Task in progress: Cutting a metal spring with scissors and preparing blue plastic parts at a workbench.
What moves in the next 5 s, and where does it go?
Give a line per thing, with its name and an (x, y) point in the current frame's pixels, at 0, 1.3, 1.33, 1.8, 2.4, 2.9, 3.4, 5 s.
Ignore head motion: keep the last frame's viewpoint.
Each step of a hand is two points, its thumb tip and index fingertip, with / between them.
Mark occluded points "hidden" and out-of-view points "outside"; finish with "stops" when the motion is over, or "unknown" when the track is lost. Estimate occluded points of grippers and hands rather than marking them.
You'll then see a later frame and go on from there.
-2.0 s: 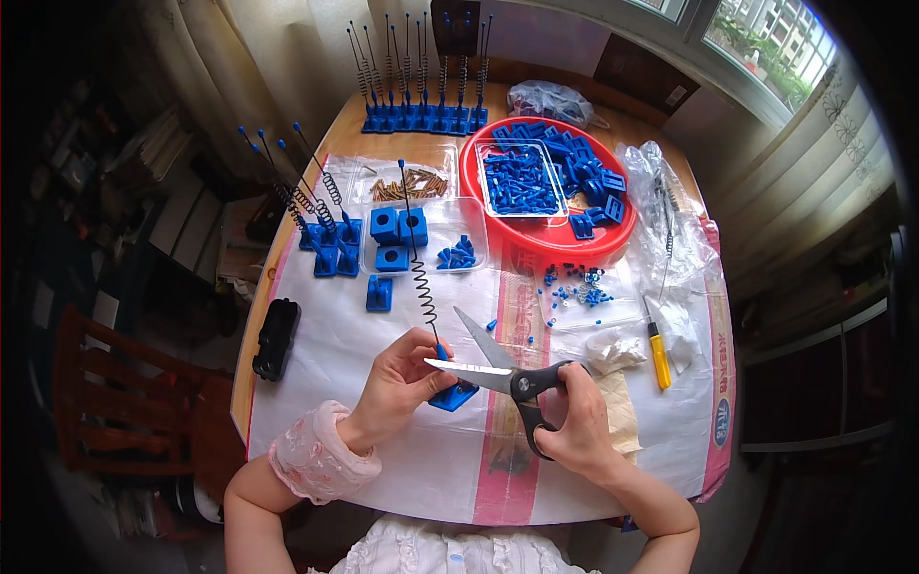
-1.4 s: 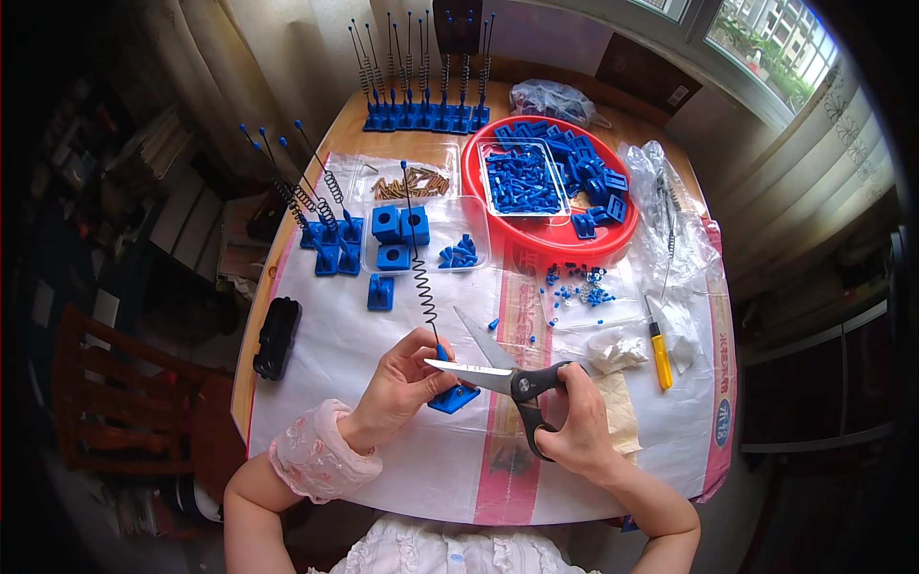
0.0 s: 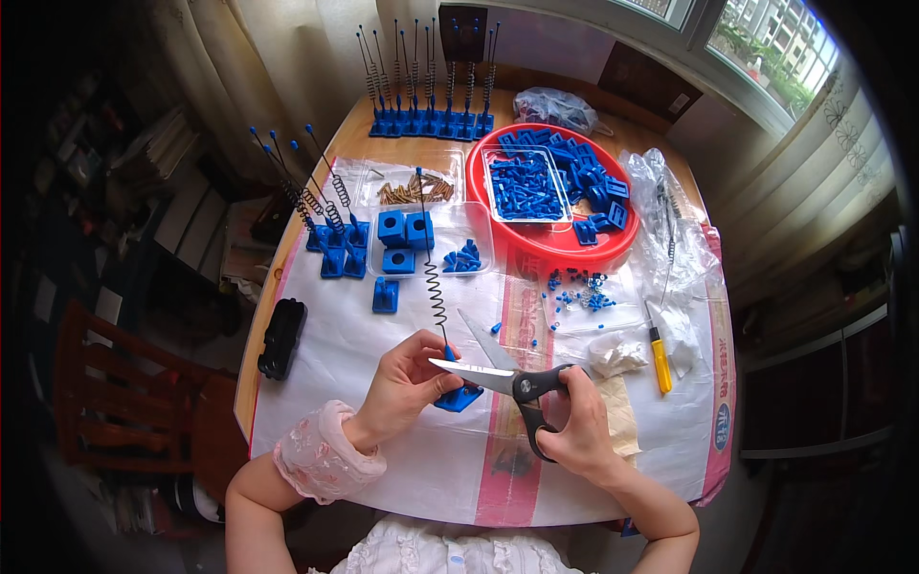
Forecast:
metal spring on blue plastic base: (445, 343) (462, 343) (462, 343) (465, 344) (465, 342) (458, 341) stops
left hand: (459, 379)/(452, 354) (455, 367)/(470, 352) (455, 367)/(471, 352) (453, 371)/(471, 353) (457, 372)/(471, 356) (455, 369)/(467, 353) (459, 371)/(468, 351) (455, 370)/(465, 358)

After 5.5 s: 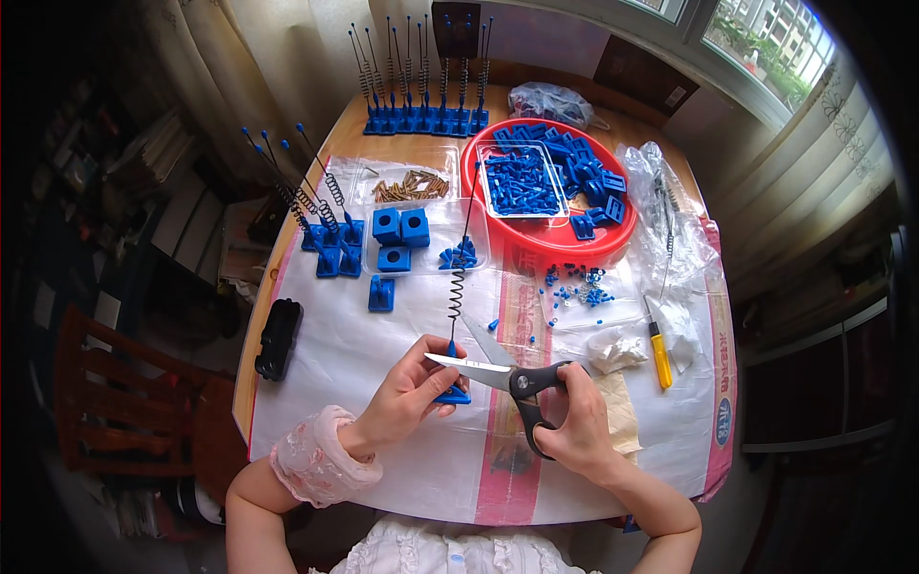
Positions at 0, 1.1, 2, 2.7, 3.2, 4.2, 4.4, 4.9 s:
black-handled scissors: (517, 380) (516, 380) (520, 378) (517, 380) (517, 380) (776, 333) (776, 354) (694, 363)
right hand: (539, 419)/(557, 382) (537, 421)/(555, 383) (539, 417)/(558, 381) (539, 418)/(556, 381) (534, 418)/(554, 385) (721, 359)/(751, 353) (751, 372)/(764, 378) (694, 399)/(715, 392)

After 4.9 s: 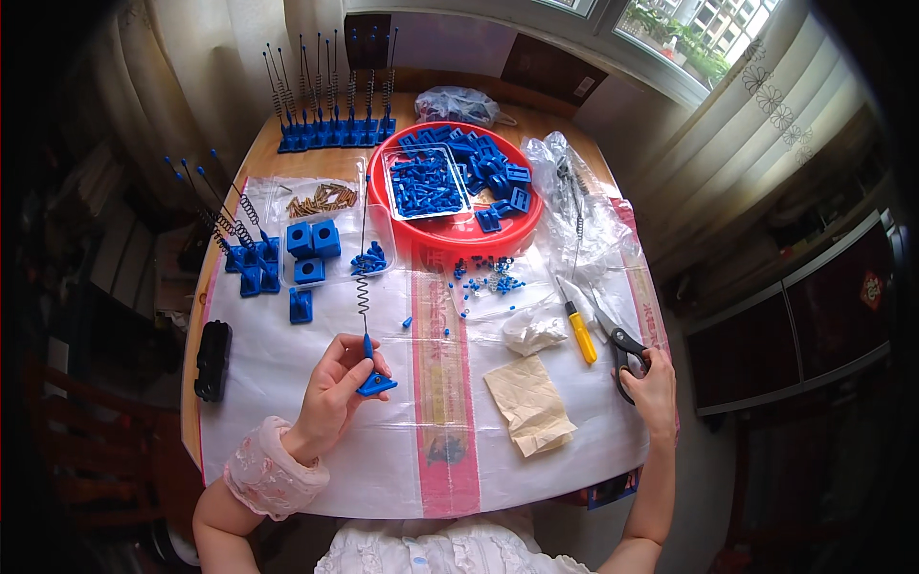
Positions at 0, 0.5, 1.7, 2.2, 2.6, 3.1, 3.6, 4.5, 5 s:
metal spring on blue plastic base: (366, 334) (370, 337) (373, 332) (371, 334) (374, 329) (372, 338) (378, 346) (382, 337) (392, 340)
beige paper tissue: (528, 406) (503, 408) (376, 401) (392, 391) (389, 399) (423, 402) (399, 408) (393, 405) (384, 415)
left hand: (369, 359)/(375, 344) (372, 362)/(380, 346) (374, 373)/(374, 351) (373, 361)/(372, 344) (377, 370)/(375, 359) (378, 364)/(380, 350) (385, 377)/(371, 349) (377, 367)/(374, 365) (381, 374)/(379, 369)
right hand: (623, 368)/(645, 359) (519, 396)/(521, 384) (392, 352)/(387, 346) (395, 339)/(396, 333) (386, 356)/(386, 353) (420, 348)/(410, 343) (378, 361)/(383, 360) (383, 355)/(378, 347) (380, 357)/(381, 356)

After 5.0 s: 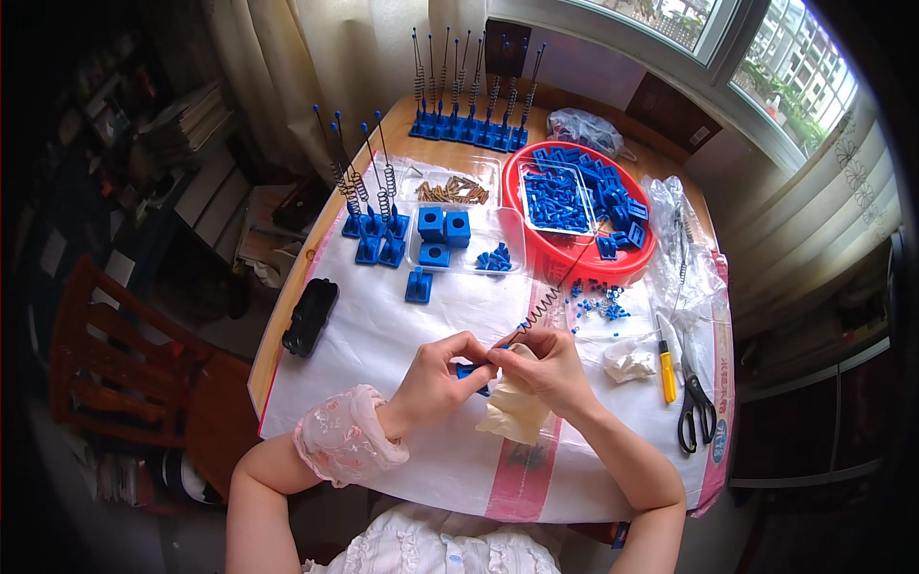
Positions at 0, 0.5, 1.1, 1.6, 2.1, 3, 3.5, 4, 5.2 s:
left hand: (493, 368)/(490, 363) (488, 362)/(508, 360) (489, 352)/(496, 355) stops

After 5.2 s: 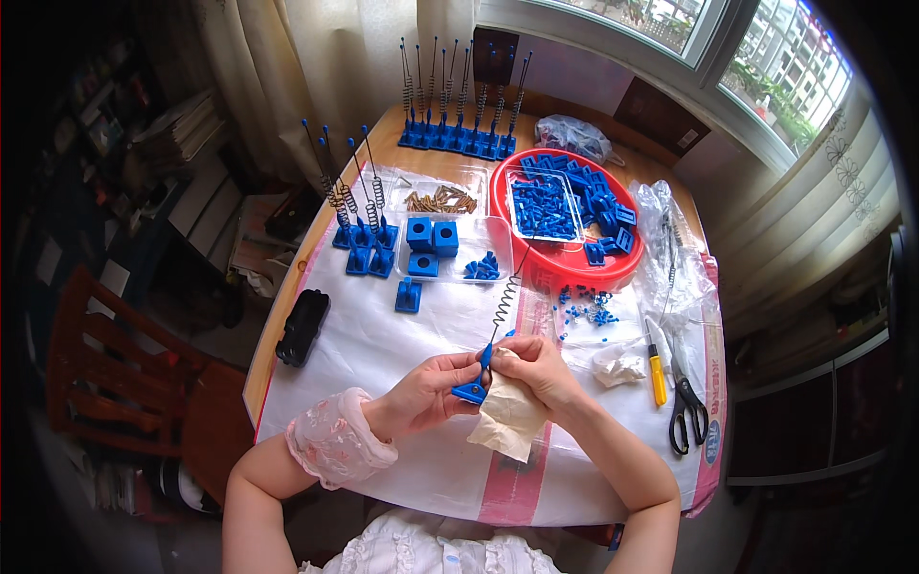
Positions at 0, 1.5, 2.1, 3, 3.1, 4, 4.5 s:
left hand: (474, 362)/(489, 367) (467, 356)/(488, 355) (466, 355)/(488, 357) (478, 358)/(483, 369) (480, 360)/(485, 371) (475, 364)/(472, 353) (485, 379)/(488, 362)
right hand: (490, 361)/(486, 361) (502, 346)/(494, 347) (504, 351)/(490, 347) (491, 359)/(486, 353) (494, 360)/(488, 354) (492, 357)/(491, 349) (502, 363)/(495, 356)

